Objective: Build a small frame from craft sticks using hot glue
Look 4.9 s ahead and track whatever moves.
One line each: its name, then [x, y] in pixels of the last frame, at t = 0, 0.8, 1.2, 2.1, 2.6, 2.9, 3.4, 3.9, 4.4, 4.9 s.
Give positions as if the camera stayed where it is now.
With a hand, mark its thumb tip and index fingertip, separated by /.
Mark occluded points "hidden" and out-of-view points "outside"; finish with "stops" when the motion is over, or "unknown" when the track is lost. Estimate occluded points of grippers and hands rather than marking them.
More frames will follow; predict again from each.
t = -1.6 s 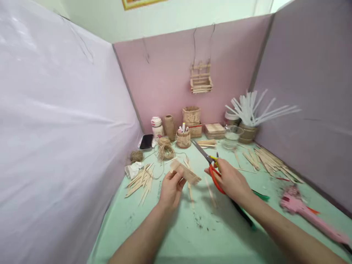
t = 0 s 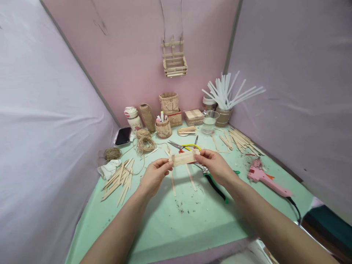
wooden craft stick frame: [184, 158] [180, 167] [178, 168] [178, 170] [176, 167] [174, 166] [173, 165] [173, 165] [173, 165] [176, 165]
pink hot glue gun: [263, 177] [266, 177] [267, 175] [232, 180] [210, 183] [209, 182] [211, 183] [211, 183] [209, 182] [189, 188]
left hand: [175, 162]/[174, 165] [169, 171]/[167, 174] [168, 173]/[167, 173] [168, 175]/[167, 176] [166, 173]/[166, 174] [165, 173]/[165, 174] [164, 172]/[164, 174] [165, 172]/[163, 174] [166, 171]/[164, 173] [170, 171]/[167, 176]
right hand: [193, 155]/[197, 159] [269, 181]/[274, 175] [265, 178]/[270, 178] unknown

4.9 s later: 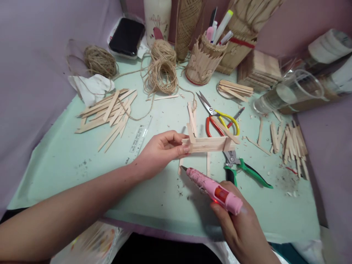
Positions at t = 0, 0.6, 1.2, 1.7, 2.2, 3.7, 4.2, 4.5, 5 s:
wooden craft stick frame: [209, 144] [208, 148] [209, 148] [208, 149] [209, 151] [201, 171] [202, 169] stops
pink hot glue gun: [216, 191] [212, 190] [214, 189] [213, 189] hidden [286, 203] stops
left hand: [194, 147]/[182, 149] [194, 152]/[183, 151] [193, 152]/[184, 151] [194, 152]/[183, 152] [193, 152]/[183, 152] [174, 168]/[185, 167] [173, 167]/[183, 165] [175, 164]/[184, 165] [181, 165]/[181, 167]
right hand: [210, 200]/[202, 180] [209, 196]/[201, 182] [210, 197]/[205, 189] [212, 198]/[208, 195] unknown

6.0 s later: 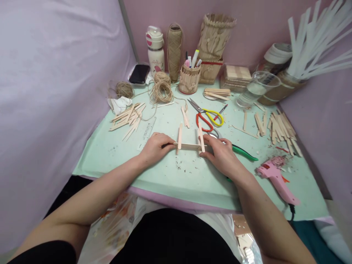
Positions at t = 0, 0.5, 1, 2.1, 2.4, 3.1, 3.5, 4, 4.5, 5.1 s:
right hand: [204, 150]/[199, 139] [204, 151]/[200, 139] [209, 148]/[204, 139] [203, 150]/[200, 138] [203, 151]/[202, 136] [203, 153]/[206, 142] [204, 153]/[205, 144] [203, 153]/[203, 145] [202, 152]/[202, 140] [203, 151]/[203, 147]

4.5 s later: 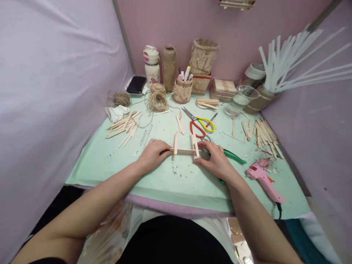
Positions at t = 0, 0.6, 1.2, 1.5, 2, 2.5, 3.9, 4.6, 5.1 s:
right hand: [196, 157]/[196, 146] [197, 156]/[197, 152] [200, 153]/[199, 154] [200, 153]/[199, 155] [200, 153]/[199, 157] [200, 153]/[200, 157] [198, 152]/[198, 154] stops

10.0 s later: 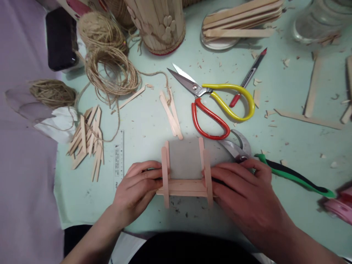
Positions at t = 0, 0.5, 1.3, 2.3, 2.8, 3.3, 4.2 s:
left hand: [158, 185]/[164, 187] [156, 183]/[163, 187] [162, 186]/[170, 178] [161, 186]/[165, 182] [161, 185]/[166, 182] [159, 184]/[165, 184] [164, 189]/[167, 177]
right hand: [217, 184]/[205, 187] [217, 182]/[206, 188] [210, 187]/[205, 189] [211, 185]/[203, 181] [213, 184]/[205, 181] [213, 184]/[202, 180] [211, 187]/[202, 181]

